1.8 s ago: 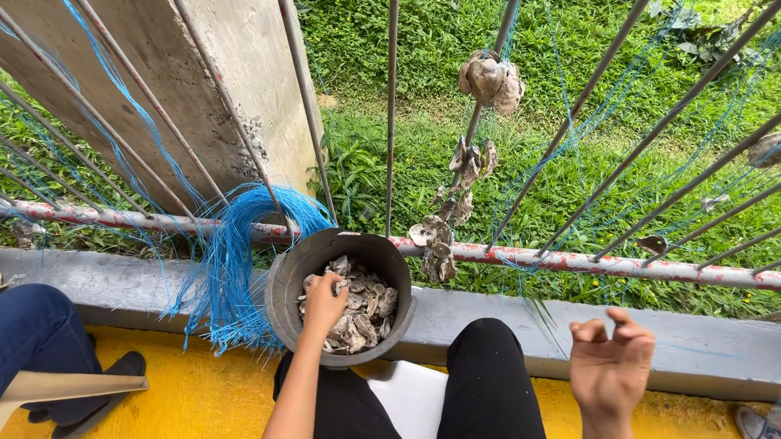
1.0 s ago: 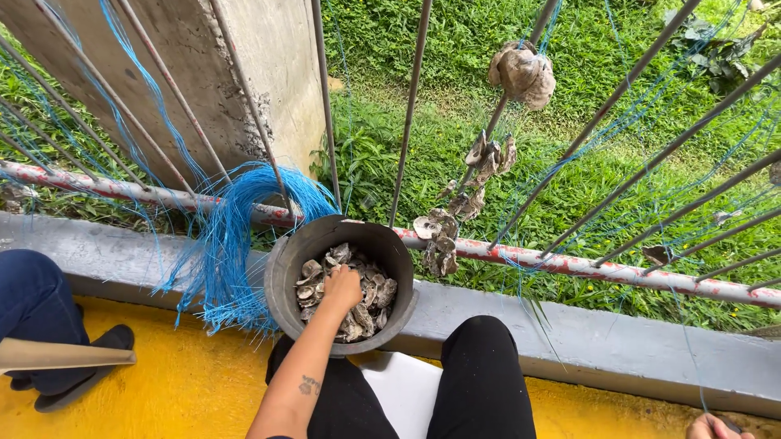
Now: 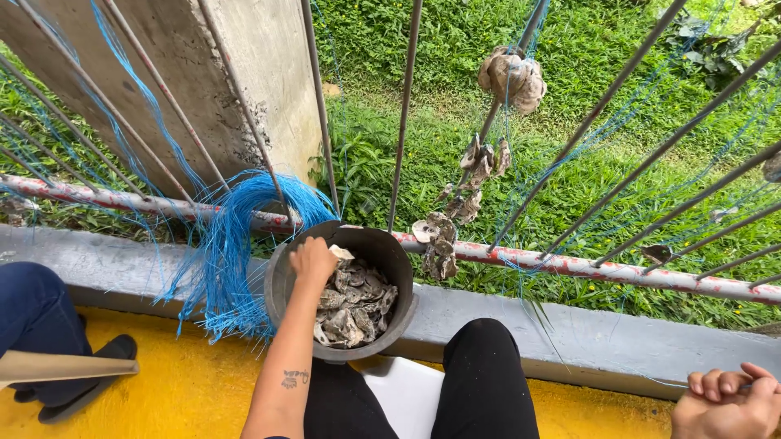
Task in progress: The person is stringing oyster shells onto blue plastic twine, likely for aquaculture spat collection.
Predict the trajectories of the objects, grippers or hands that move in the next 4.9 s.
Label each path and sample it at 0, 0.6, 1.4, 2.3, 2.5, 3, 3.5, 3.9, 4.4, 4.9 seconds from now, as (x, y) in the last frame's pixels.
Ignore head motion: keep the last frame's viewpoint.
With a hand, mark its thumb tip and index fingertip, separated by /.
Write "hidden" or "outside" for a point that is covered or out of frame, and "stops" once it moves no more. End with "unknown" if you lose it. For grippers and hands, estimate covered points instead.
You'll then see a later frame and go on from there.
grey oval oyster shell: hidden hidden hidden hidden hidden (382, 246) (410, 193) (429, 206) (449, 237) (468, 261)
strand of blue twine: (635, 376) (623, 380) (606, 374) (598, 368) (595, 368) (588, 368) (544, 275) (472, 222) (457, 227) (392, 281)
left hand: (334, 255)/(329, 252) (375, 291)/(378, 281) (369, 276)/(369, 272) (367, 282)/(367, 277) (365, 282)/(365, 278) (378, 246)/(375, 247) (395, 207)/(396, 208) (410, 224)/(410, 221) (432, 246)/(437, 241) (461, 278)/(462, 262)
right hand: (763, 390)/(748, 379) outside/(756, 397) (763, 395)/(735, 389) (741, 380)/(716, 377) (749, 387)/(723, 383) (736, 363)/(712, 360) (583, 292)/(586, 282) (491, 240)/(495, 235) (482, 245)/(485, 233) (480, 259)/(471, 260)

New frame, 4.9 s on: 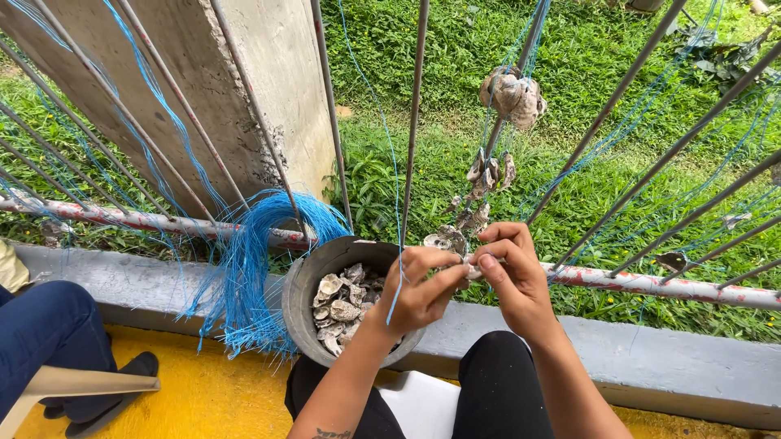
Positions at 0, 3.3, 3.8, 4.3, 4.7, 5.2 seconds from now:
grey oval oyster shell: (471, 265) (510, 94) (503, 90) (500, 83) (495, 86) (504, 94)
strand of blue twine: (398, 287) hidden (519, 109) (509, 108) (515, 101) (491, 223)
left hand: (465, 282)/(464, 266) (502, 96)/(506, 89) (498, 93)/(505, 82) (496, 87)/(506, 73) (495, 89)/(501, 80) (504, 95)/(510, 87)

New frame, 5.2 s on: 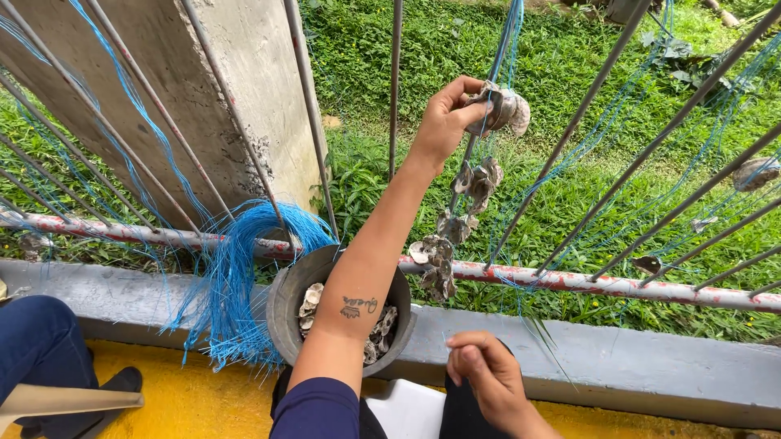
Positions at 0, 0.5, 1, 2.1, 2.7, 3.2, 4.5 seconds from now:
grey oval oyster shell: (483, 107) (486, 110) (489, 114) (467, 92) stops
strand of blue twine: (476, 232) (453, 272) (453, 279) (462, 322) (464, 333) (480, 332) (476, 337)
left hand: (487, 105)/(492, 97) (488, 103)/(493, 93) (494, 104)/(499, 97) (376, 241)/(375, 236) (382, 293)/(381, 283) (386, 306)/(385, 295) (380, 316)/(385, 295)
right hand: (465, 354)/(449, 341) (429, 396)/(428, 420) (421, 410)/(429, 431) (482, 368)/(458, 370) (471, 376)/(450, 391) (496, 375)/(475, 388) (500, 377)/(477, 388)

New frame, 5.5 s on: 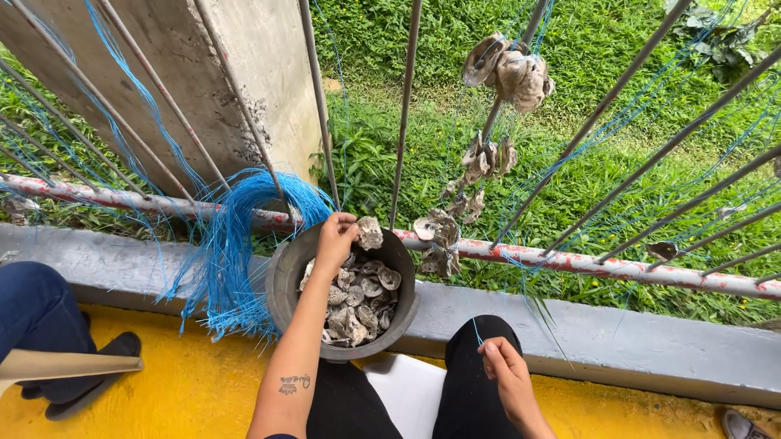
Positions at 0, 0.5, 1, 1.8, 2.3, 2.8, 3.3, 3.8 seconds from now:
pale elongated oyster shell: hidden hidden (386, 269) (417, 215) (435, 223) (448, 230) (492, 250) (491, 262)
strand of blue twine: (473, 320) (476, 314) (483, 317) (474, 244) (468, 222) (470, 224) (508, 236) (500, 236)
left hand: (355, 226)/(353, 218) (389, 273)/(384, 257) (380, 256)/(380, 249) (408, 230)/(425, 228) (417, 235)/(444, 238) (434, 241)/(443, 223) (474, 256)/(475, 235) (508, 271)/(498, 239)
right hand: (490, 345)/(480, 352) (489, 346)/(479, 353) (504, 339)/(493, 343) (507, 252)/(502, 243) (484, 232)/(483, 223) (483, 235)/(483, 227) (506, 255)/(513, 220) (506, 251)/(499, 246)

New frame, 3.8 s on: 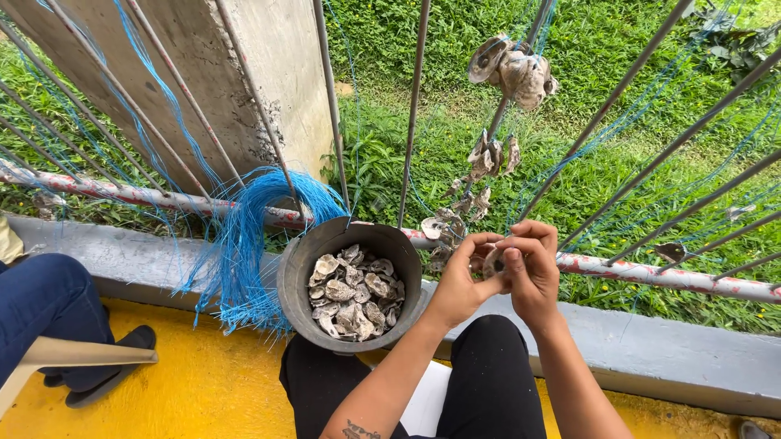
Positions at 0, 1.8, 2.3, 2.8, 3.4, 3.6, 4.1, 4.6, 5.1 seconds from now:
pale elongated oyster shell: (494, 263) (495, 181) (501, 180) (496, 181) (489, 176) (487, 174) (487, 174) (489, 177) (492, 180)
strand of blue twine: (503, 238) hidden hidden (567, 273) (549, 186) (547, 185) (669, 81) (644, 74) (521, 132)
left hand: (510, 271)/(501, 240) (498, 185)/(496, 163) (504, 182)/(507, 167) (497, 185)/(503, 168) (495, 182)/(496, 163) (494, 182)/(495, 162) (492, 181)/(493, 163) (494, 185)/(497, 166) (497, 186)/(499, 172)

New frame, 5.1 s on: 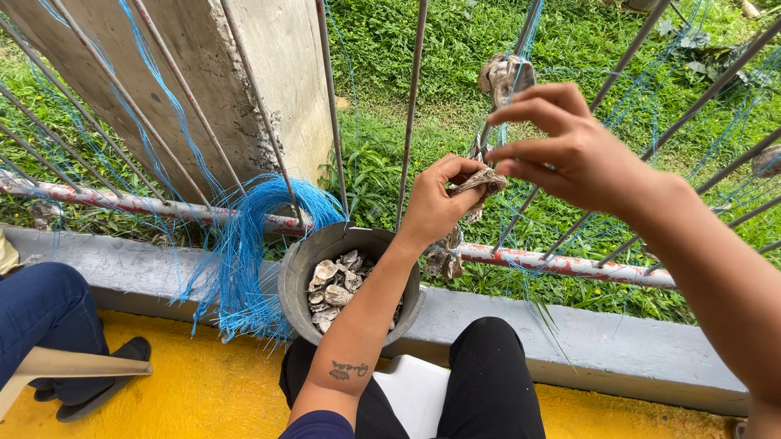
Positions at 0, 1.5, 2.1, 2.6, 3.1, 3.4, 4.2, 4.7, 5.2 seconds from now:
pale elongated oyster shell: (481, 183) (498, 203) (482, 182) (483, 167) stops
round mottled oyster shell: hidden hidden hidden hidden hidden hidden (388, 258) (390, 229) (424, 228)
strand of blue twine: (505, 134) (474, 302) (468, 300) (460, 314) (481, 304) (495, 309) (497, 298) (462, 304) (452, 245)
left hand: (485, 188)/(487, 174) (499, 198)/(503, 182) (473, 211)/(468, 180) (376, 255)/(373, 246) (389, 310)/(388, 290) (385, 301)/(387, 293) (386, 257)/(380, 248) (377, 221)/(372, 212) (411, 215)/(408, 211)
right hand: (501, 178)/(491, 164) (441, 398)/(454, 413) (453, 384)/(458, 372) (514, 351)/(504, 341) (514, 356)/(508, 348) (517, 360)/(510, 352) (512, 358)/(505, 349) (516, 317)/(505, 305) (468, 257)/(471, 250)

